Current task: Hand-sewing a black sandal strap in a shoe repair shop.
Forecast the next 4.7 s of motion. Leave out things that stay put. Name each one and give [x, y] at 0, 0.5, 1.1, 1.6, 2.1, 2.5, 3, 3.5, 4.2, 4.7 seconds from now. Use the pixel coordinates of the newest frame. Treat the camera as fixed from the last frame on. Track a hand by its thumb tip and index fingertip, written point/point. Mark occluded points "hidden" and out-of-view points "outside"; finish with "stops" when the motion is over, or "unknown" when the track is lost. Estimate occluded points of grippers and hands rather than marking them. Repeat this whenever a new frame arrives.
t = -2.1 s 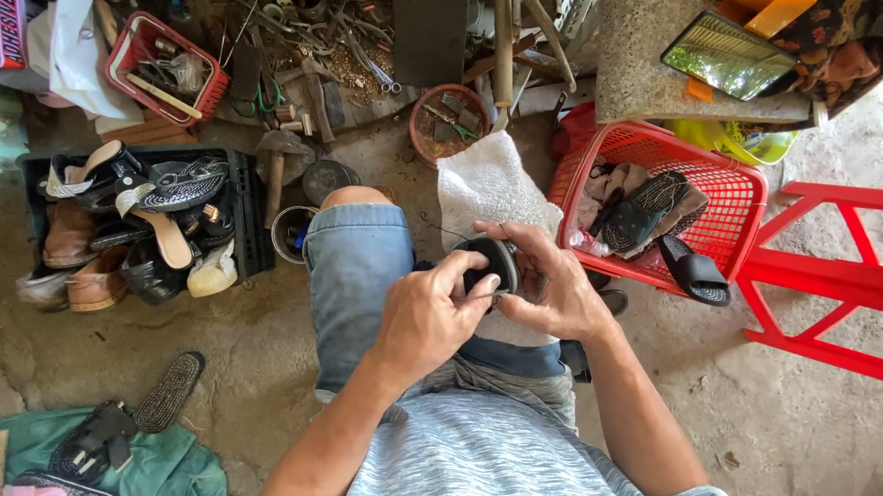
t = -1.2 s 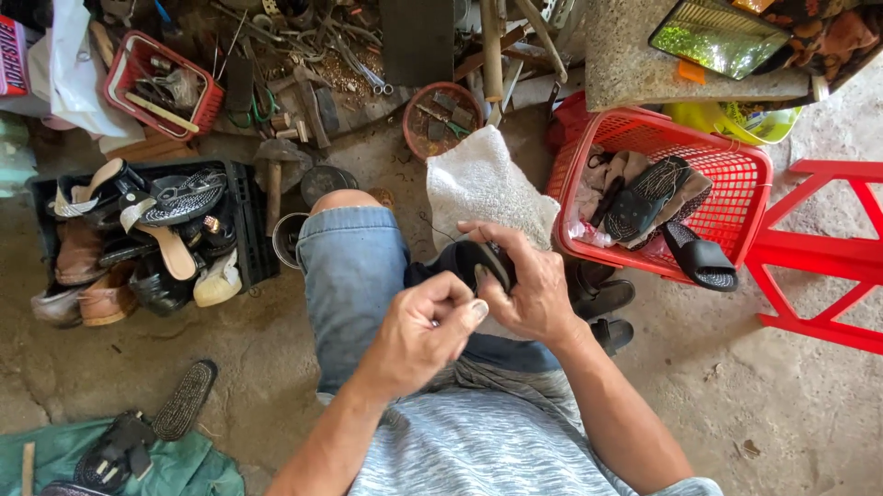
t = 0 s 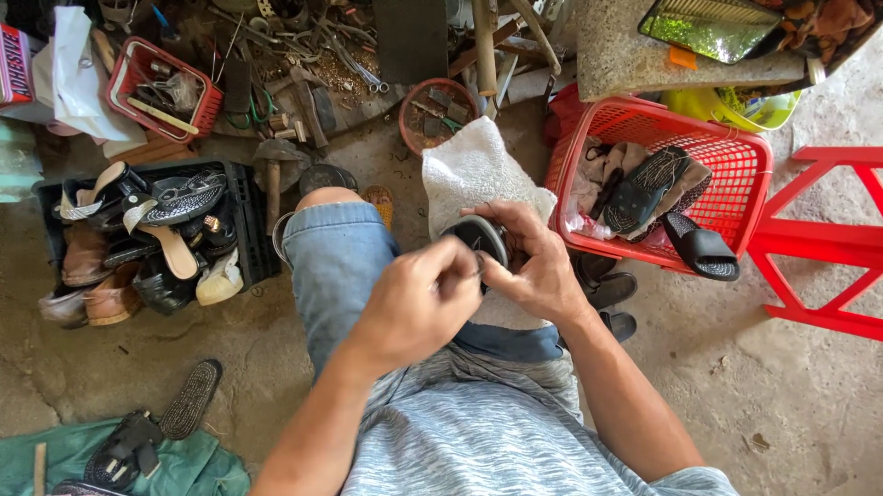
black strap sandal with orange logo: [476, 245] [434, 276] [436, 263] [448, 258] [468, 259] [499, 334] [499, 327] [501, 328] [423, 270] [427, 247]
sewing awl: [466, 276] hidden hidden [460, 318] [426, 294] [357, 278] [494, 259] [498, 262] [402, 252] [407, 243]
thin black thread: hidden hidden [521, 243] hidden hidden hidden [538, 228] stops
left hand: [476, 277]/[471, 280] [271, 317]/[272, 296] [457, 300]/[464, 266] [466, 288]/[480, 259] [435, 281]/[439, 247] [370, 292]/[359, 245] [464, 292]/[487, 258] [463, 297]/[492, 264] [372, 290]/[393, 250] [370, 261]/[405, 233]
right hand: [478, 258]/[477, 208] [457, 295]/[485, 284] [573, 232]/[566, 253] [488, 294]/[501, 241] [494, 269]/[510, 274] [527, 254]/[550, 284] [525, 261]/[554, 288] [527, 263]/[556, 289] [409, 278]/[442, 269] [427, 259]/[443, 242]

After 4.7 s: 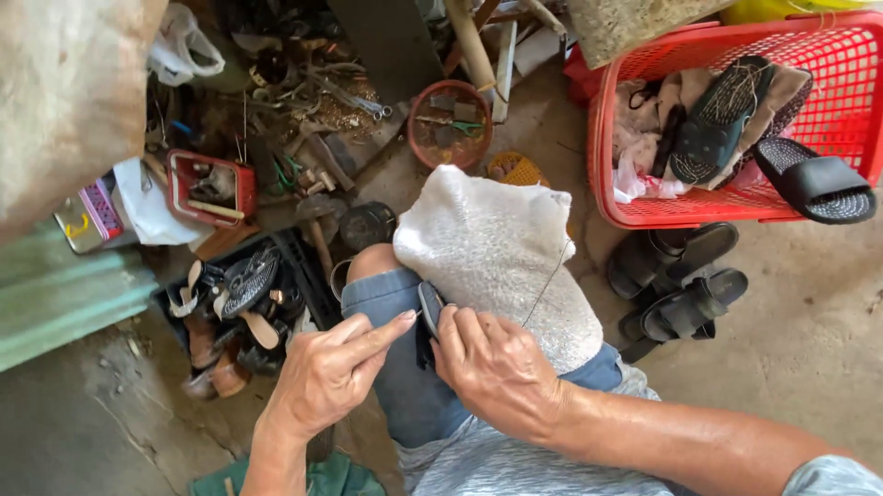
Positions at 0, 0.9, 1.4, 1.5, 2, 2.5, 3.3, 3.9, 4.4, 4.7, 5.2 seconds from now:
black strap sandal with orange logo: [430, 324] [445, 358] [443, 362] [440, 365] [440, 360] [435, 372] [427, 378] [436, 379] [428, 371] [446, 349] [451, 343]
sewing awl: [415, 314] [406, 323] hidden hidden hidden hidden hidden [386, 334] [381, 380] [435, 345] [449, 346]
thin black thread: [546, 285] [546, 285] [546, 285] [546, 285] [546, 285] [534, 332] hidden hidden hidden [499, 271] [494, 302]
left hand: [386, 341]/[408, 310] [399, 336]/[414, 322] [406, 339]/[415, 337] [402, 343]/[410, 340] [398, 343]/[406, 336] [405, 342]/[409, 340] [403, 322]/[400, 327] [419, 333]/[373, 367] [430, 374]/[383, 338] [473, 350]/[406, 299] [490, 353]/[418, 295]
right hand: [435, 333]/[448, 310] [477, 335]/[466, 312] [470, 320]/[450, 298] [451, 331]/[427, 306] [459, 333]/[449, 324] [488, 390]/[479, 402] [463, 303]/[404, 305] [454, 300]/[403, 316] [460, 331]/[406, 290] [532, 274]/[496, 260] [518, 332]/[507, 320]

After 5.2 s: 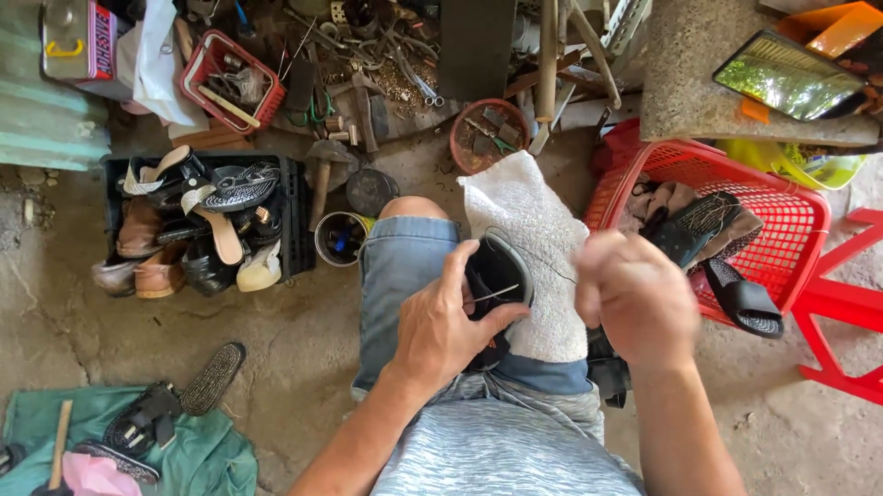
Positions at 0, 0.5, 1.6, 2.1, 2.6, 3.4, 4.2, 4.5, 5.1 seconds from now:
black strap sandal with orange logo: [497, 292] [484, 306] [492, 304] [493, 302] [493, 309] [467, 292] [477, 274] [487, 271] [542, 338]
sewing awl: [486, 298] [475, 242] [486, 258] [495, 265] [455, 281] [375, 314] [428, 319] [438, 321] [523, 274]
thin black thread: [549, 269] hidden hidden hidden hidden hidden hidden hidden [582, 260]
left hand: [524, 314]/[473, 244] [499, 240]/[510, 231] [489, 247]/[488, 243] [482, 254]/[490, 245] [503, 265]/[497, 266] [384, 317]/[385, 338] [462, 302]/[479, 285] [462, 301]/[470, 306] [485, 318]/[503, 275]
right hand: [584, 290]/[571, 281] [517, 283]/[517, 273] [531, 272]/[527, 272] [529, 270]/[527, 272] [532, 271]/[530, 272] [485, 279]/[505, 259] [496, 297]/[502, 260] [509, 287]/[518, 282] [579, 282]/[595, 306]

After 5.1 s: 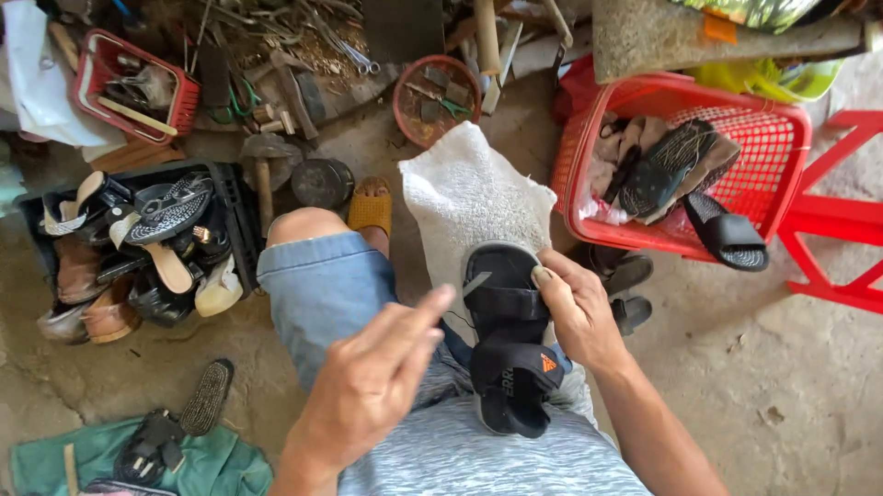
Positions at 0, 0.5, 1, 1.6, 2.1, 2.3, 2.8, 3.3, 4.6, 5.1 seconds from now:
black strap sandal with orange logo: [509, 339] [514, 336] [493, 337] [413, 310] [427, 314] [418, 321] [425, 346] [423, 343] [418, 330] [422, 328]
sewing awl: [469, 287] [501, 268] [484, 272] [401, 270] [433, 251] hidden hidden hidden [366, 296] [331, 333]
thin black thread: [459, 318] [459, 318] [459, 318] [459, 318] [459, 318] [459, 318] [493, 283] hidden hidden hidden
left hand: [434, 343]/[446, 293] [464, 314]/[490, 273] [437, 324]/[478, 275] [364, 292]/[394, 267] [393, 271]/[425, 253] [384, 286]/[401, 259] [380, 304]/[382, 294] [397, 280]/[413, 261] [398, 302]/[362, 314] [360, 331]/[320, 361]
right hand: [541, 270]/[561, 295] [542, 271]/[551, 296] [513, 291]/[538, 314] [413, 291]/[438, 272] [426, 278]/[450, 278] [397, 313]/[435, 276] [525, 277]/[517, 266] [544, 238]/[539, 229] [462, 272]/[407, 251] [469, 263]/[426, 252]

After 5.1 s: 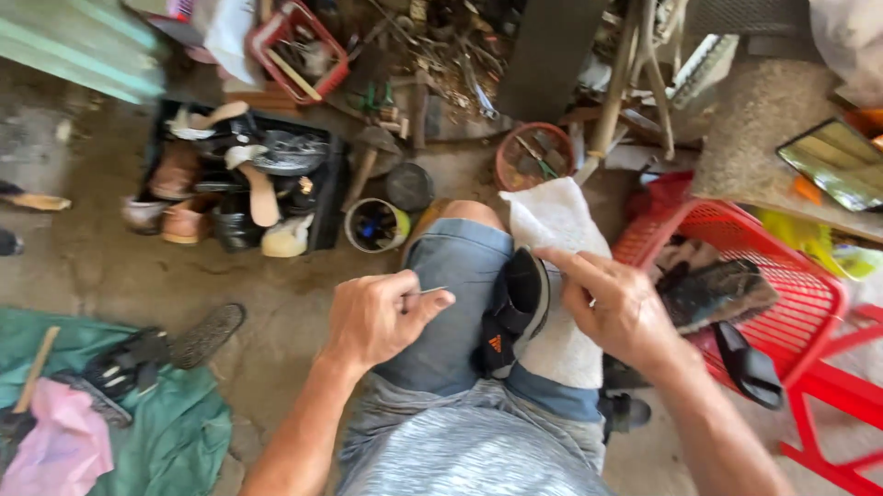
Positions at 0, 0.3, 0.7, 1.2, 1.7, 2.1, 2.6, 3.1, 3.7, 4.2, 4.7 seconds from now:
black strap sandal with orange logo: [513, 314] [505, 303] [505, 303] [505, 301] [509, 304] [551, 334] [572, 327] [556, 320] [541, 301] stops
sewing awl: [424, 293] [433, 286] [446, 277] [469, 288] [493, 301] [545, 267] [547, 272] [539, 262] hidden hidden hidden
thin black thread: hidden [573, 274] [558, 275] [535, 276] [508, 278] hidden hidden hidden [611, 303] [528, 314] [535, 299]
left hand: [453, 300]/[401, 314] [476, 255]/[464, 293] [471, 276]/[482, 263] [506, 295]/[515, 306] [500, 292]/[468, 317] [542, 266]/[542, 249] [539, 268]/[533, 269] [538, 262]/[538, 255] [513, 311]/[514, 322] [507, 366]/[500, 379] [402, 292]/[409, 260]
right hand: [565, 279]/[536, 256] [625, 285]/[615, 256] [652, 326]/[638, 353] [520, 286]/[532, 267] [538, 287]/[533, 285] [594, 286]/[583, 304] [593, 295]/[591, 313] [573, 299]/[572, 310] [540, 283]/[541, 285] [670, 288]/[663, 316] [553, 324]/[560, 285]

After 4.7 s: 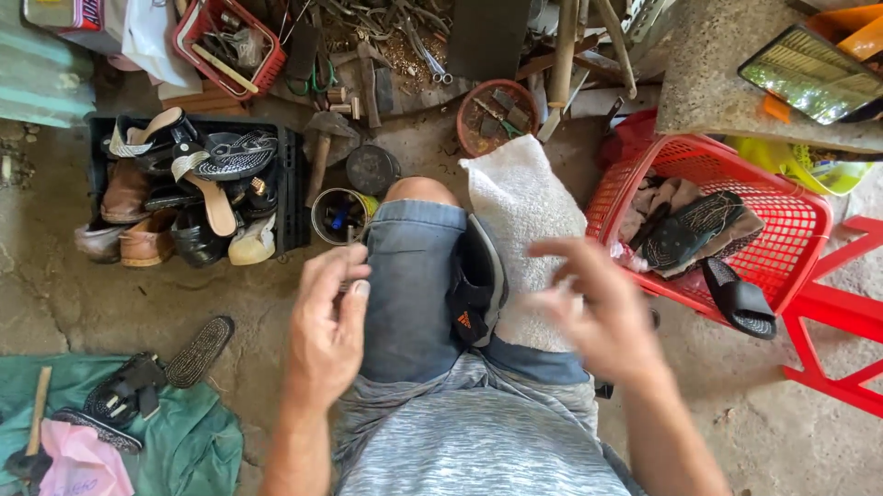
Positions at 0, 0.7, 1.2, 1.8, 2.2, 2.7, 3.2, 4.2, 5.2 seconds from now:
black strap sandal with orange logo: [477, 282] [591, 329] [606, 311] [571, 320] [510, 299] [527, 300] [522, 328] [494, 375] [395, 341]
sewing awl: hidden [548, 297] [574, 273] [507, 269] [451, 270] hidden hidden hidden [456, 262]
thin black thread: [504, 269] [510, 243] [510, 243] [510, 243] [510, 243] [510, 243] [510, 243] hidden hidden
left hand: [358, 285]/[362, 251] [505, 328]/[534, 299] [531, 308]/[566, 275] [466, 291]/[502, 266] [419, 287]/[449, 265] [438, 269]/[485, 255] [461, 267]/[473, 246] [440, 290]/[446, 287] [437, 273]/[444, 270]
right hand: [521, 295]/[526, 251] [578, 284]/[563, 292] [574, 291]/[569, 304] [508, 304]/[539, 279] [460, 295]/[494, 270] [477, 287]/[514, 268] [451, 303]/[508, 262] outside/[536, 479] [486, 284]/[483, 266]

